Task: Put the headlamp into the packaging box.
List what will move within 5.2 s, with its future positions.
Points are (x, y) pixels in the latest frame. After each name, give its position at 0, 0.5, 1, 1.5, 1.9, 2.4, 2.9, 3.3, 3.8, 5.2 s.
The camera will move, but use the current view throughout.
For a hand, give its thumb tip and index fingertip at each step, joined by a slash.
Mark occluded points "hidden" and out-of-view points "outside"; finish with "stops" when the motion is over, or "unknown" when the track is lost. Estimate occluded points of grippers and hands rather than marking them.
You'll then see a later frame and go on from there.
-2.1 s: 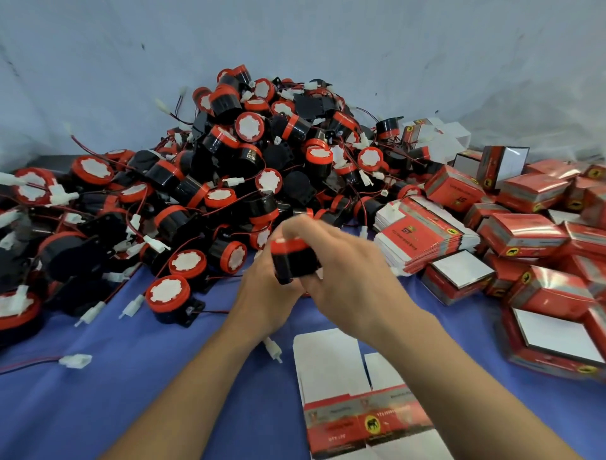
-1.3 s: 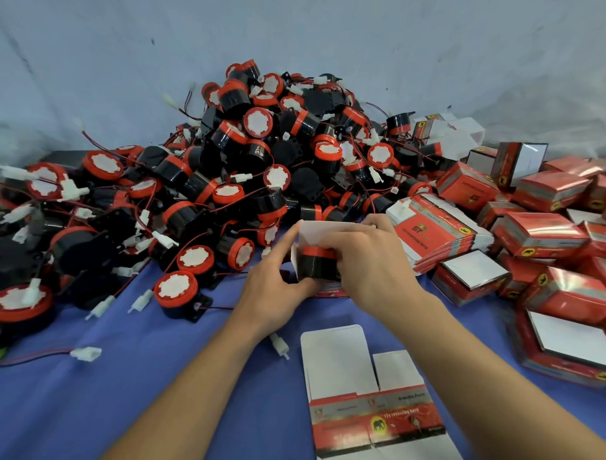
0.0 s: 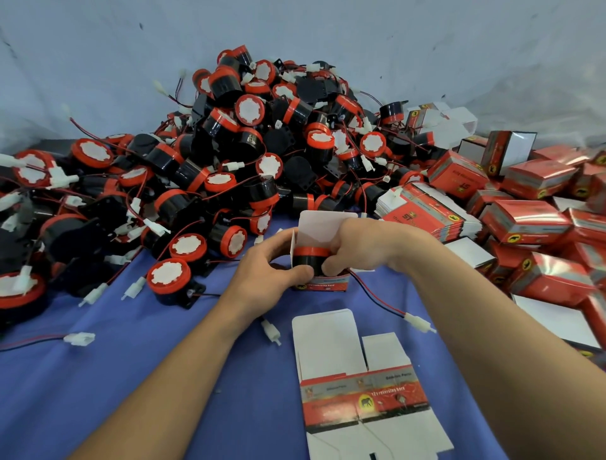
red and black headlamp: (311, 261) (310, 263) (310, 266) (310, 264) (311, 248) (309, 263) stops
left hand: (307, 268)/(307, 229) (311, 269)/(314, 236) (306, 272)/(316, 245) (311, 270)/(317, 245) (318, 264)/(313, 241) (314, 256)/(308, 244) stops
right hand: (323, 269)/(340, 266) (323, 270)/(335, 262) (332, 270)/(333, 259) (339, 258)/(326, 258) (344, 251)/(332, 251) (339, 241)/(324, 242) (363, 240)/(360, 252) (351, 247)/(329, 246) (334, 255)/(328, 264) (340, 254)/(348, 228)

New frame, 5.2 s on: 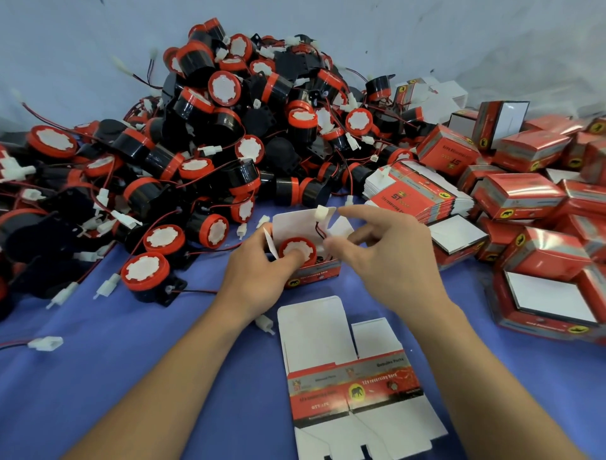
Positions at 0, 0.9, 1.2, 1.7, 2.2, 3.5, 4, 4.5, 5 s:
left hand: (300, 246)/(296, 231) (304, 244)/(300, 232) (305, 245)/(301, 232) (307, 248)/(306, 230) (305, 249)/(304, 230) (304, 248)/(306, 231) (303, 247)/(306, 231) (290, 235)/(278, 201) (290, 228)/(314, 218)
right hand: (325, 238)/(333, 210) (303, 215)/(312, 213) (313, 208)/(320, 223) (327, 245)/(351, 249) (342, 247)/(332, 239) (373, 212)/(353, 209) (323, 237)/(310, 236) (320, 243)/(312, 238) (330, 230)/(327, 252)

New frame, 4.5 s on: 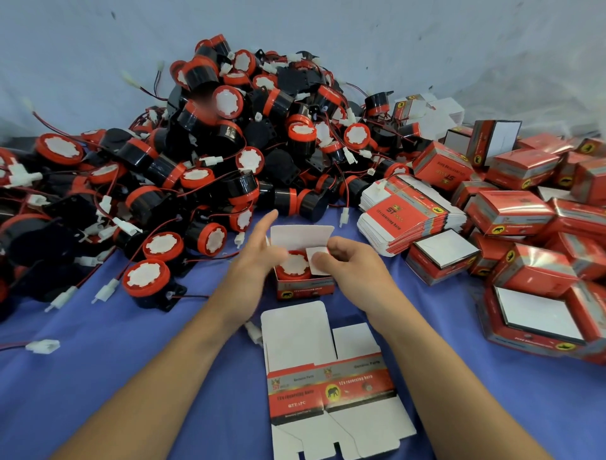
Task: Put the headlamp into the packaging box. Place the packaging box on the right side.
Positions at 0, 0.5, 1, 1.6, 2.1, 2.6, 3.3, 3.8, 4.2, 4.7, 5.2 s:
red and white packaging box: (303, 272) (311, 273) (304, 280) (304, 261) (305, 263) (304, 265) (302, 262) (397, 185) (482, 157) stops
red and white packaging box: (329, 385) (329, 385) (329, 385) (329, 385) (329, 385) (329, 385) (329, 385) (329, 385) (332, 375) (298, 283) (312, 273)
left hand: (285, 246)/(276, 212) (286, 239)/(309, 230) (284, 262)/(300, 251) (291, 266)/(295, 243) (288, 256)/(291, 242) (288, 274)/(292, 254) (302, 264)/(289, 223) (292, 247)/(300, 241) (310, 322)/(326, 301) (274, 240)/(280, 230) (262, 229)/(276, 220)
right hand: (316, 254)/(307, 249) (325, 241)/(322, 263) (316, 263)/(303, 254) (318, 269)/(310, 248) (320, 257)/(311, 248) (317, 268)/(308, 252) (320, 266)/(313, 244) (412, 184)/(386, 193) (352, 232)/(343, 221) (319, 274)/(330, 231) (346, 246)/(342, 235)

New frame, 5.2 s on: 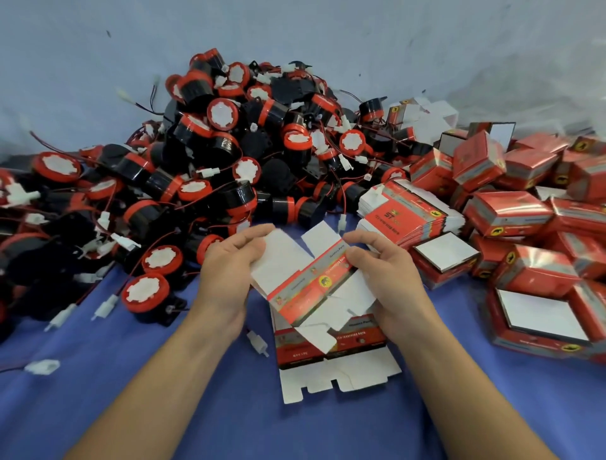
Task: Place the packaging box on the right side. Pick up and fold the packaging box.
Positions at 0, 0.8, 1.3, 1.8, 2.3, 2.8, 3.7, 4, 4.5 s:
red and white packaging box: (312, 283) (308, 259) (301, 261) (305, 253) (312, 255) (303, 254) (318, 251) (312, 262) (294, 281)
left hand: (260, 239)/(275, 230) (300, 245)/(319, 262) (298, 237)/(316, 246) (283, 225)/(297, 230) (283, 248)/(279, 215) (270, 240)/(283, 214) (314, 269)/(285, 198) (307, 252)/(297, 223) (282, 241)/(289, 262)
right hand: (346, 253)/(341, 243) (305, 274)/(330, 199) (301, 286)/(295, 247) (311, 262)/(338, 266) (329, 250)/(344, 272) (317, 257)/(315, 247) (337, 264)/(346, 290) (333, 249)/(331, 234) (315, 259)/(317, 270)

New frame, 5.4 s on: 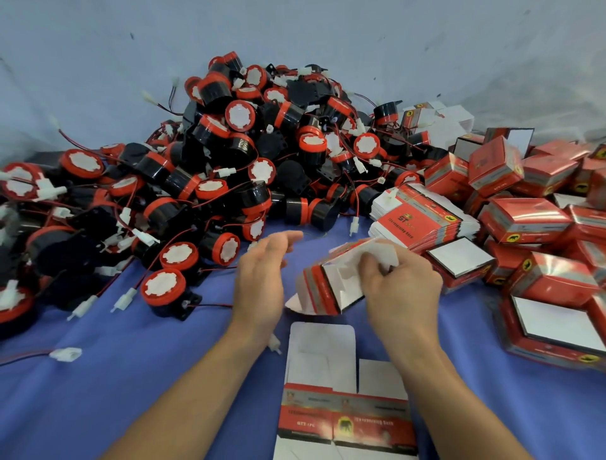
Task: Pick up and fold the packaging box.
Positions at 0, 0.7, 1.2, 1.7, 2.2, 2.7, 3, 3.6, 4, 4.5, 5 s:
red and white packaging box: (339, 279) (313, 257) (323, 275) (316, 280) (317, 286) (312, 288) (316, 284) (316, 287) (316, 287) (318, 288) (317, 293)
left hand: (281, 230)/(303, 233) (298, 242)/(317, 230) (318, 247)/(335, 239) (304, 263)/(326, 255) (327, 254)/(336, 258) (303, 250)/(331, 258) (295, 256)/(328, 252) (295, 278)/(320, 278) (308, 290)/(326, 271) (307, 279)/(331, 265) (314, 273)/(337, 258)
right hand: (370, 255)/(353, 258) (349, 245)/(333, 232) (343, 279)/(346, 267) (337, 264)/(329, 260) (348, 271)/(322, 258) (333, 283)/(322, 258) (334, 275)/(328, 261) (342, 277)/(323, 267) (330, 281)/(321, 257) (329, 278)/(323, 260) (322, 291)/(317, 278)

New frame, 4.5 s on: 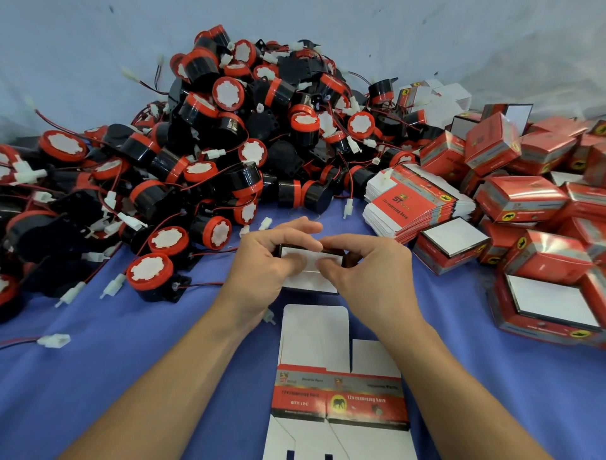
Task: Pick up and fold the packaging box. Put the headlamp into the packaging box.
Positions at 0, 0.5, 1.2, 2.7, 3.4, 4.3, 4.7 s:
red and white packaging box: (311, 269) (310, 274) (304, 247) (207, 207) (252, 225) (291, 250) (293, 273)
red and black headlamp: (169, 244) (169, 244) (169, 244) (234, 284) (241, 289) (326, 210) (289, 237)
left hand: (300, 261)/(323, 246) (307, 254)/(329, 238) (279, 243)/(291, 213) (163, 186)/(168, 157) (215, 205)/(224, 182) (263, 234)/(271, 200) (298, 254)/(294, 206)
right hand: (322, 260)/(316, 242) (314, 272)/(310, 260) (324, 267)/(309, 266) (280, 243)/(289, 249) (290, 268)/(298, 276) (329, 217)/(326, 197) (293, 258)/(284, 212)

